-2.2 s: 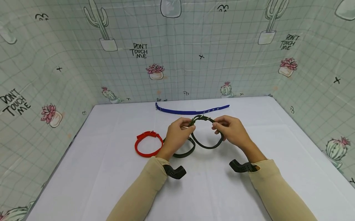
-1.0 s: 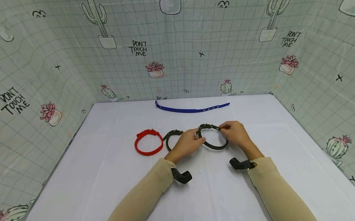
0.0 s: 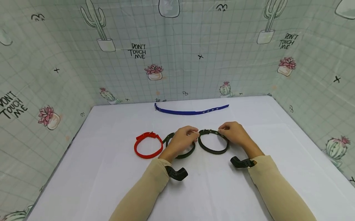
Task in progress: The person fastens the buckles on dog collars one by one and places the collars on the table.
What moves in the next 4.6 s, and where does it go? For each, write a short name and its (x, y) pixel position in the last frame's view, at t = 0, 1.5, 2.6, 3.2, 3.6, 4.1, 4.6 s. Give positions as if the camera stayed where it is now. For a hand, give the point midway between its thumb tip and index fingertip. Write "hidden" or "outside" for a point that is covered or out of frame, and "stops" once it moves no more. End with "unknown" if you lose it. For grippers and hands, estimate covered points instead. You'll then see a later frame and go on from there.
blue dog collar: (191, 113) (190, 114) (189, 113) (189, 112) (190, 114) (190, 127) (192, 128)
left hand: (199, 131) (163, 112) (164, 112) (162, 111) (163, 108) (159, 108) (155, 103)
right hand: (219, 130) (214, 110) (217, 111) (216, 110) (217, 107) (216, 111) (221, 107)

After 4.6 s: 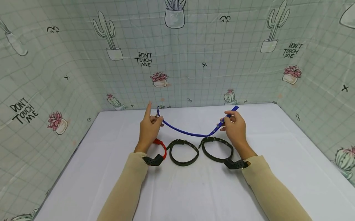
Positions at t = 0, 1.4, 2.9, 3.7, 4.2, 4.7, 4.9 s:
blue dog collar: (196, 134) (198, 143) (191, 147) (191, 147) (195, 145) (196, 144) (197, 142)
left hand: (160, 109) (168, 115) (180, 117) (190, 122) (193, 124) (191, 124) (190, 122)
right hand: (225, 114) (224, 113) (197, 125) (194, 128) stops

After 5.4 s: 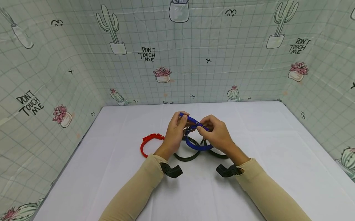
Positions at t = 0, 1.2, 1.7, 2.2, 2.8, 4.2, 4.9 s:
left hand: (189, 115) (195, 118) (198, 122) (199, 122) (200, 123) (197, 122) (188, 115)
right hand: (200, 126) (201, 123) (204, 117) (208, 112) (209, 116) (199, 123) (201, 123)

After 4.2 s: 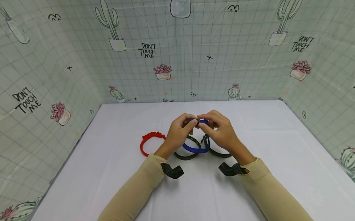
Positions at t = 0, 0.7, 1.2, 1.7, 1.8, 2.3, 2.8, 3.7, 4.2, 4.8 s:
blue dog collar: (196, 136) (197, 133) (200, 132) (200, 132) (200, 132) (202, 133) (203, 133) (202, 137) (198, 136) (198, 136)
left hand: (198, 120) (189, 114) (189, 113) (199, 122) (198, 121) (200, 121) (200, 121) (201, 120) (195, 115) (195, 118)

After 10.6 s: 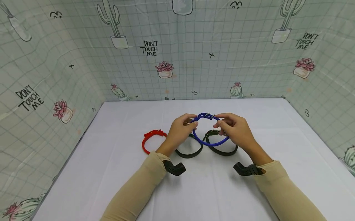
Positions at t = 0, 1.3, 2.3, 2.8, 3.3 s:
blue dog collar: (211, 130) (240, 134) (257, 141) (258, 142) (259, 143)
left hand: (199, 118) (227, 128) (247, 141) (250, 143) (251, 140)
right hand: (217, 119) (248, 127) (263, 130) stops

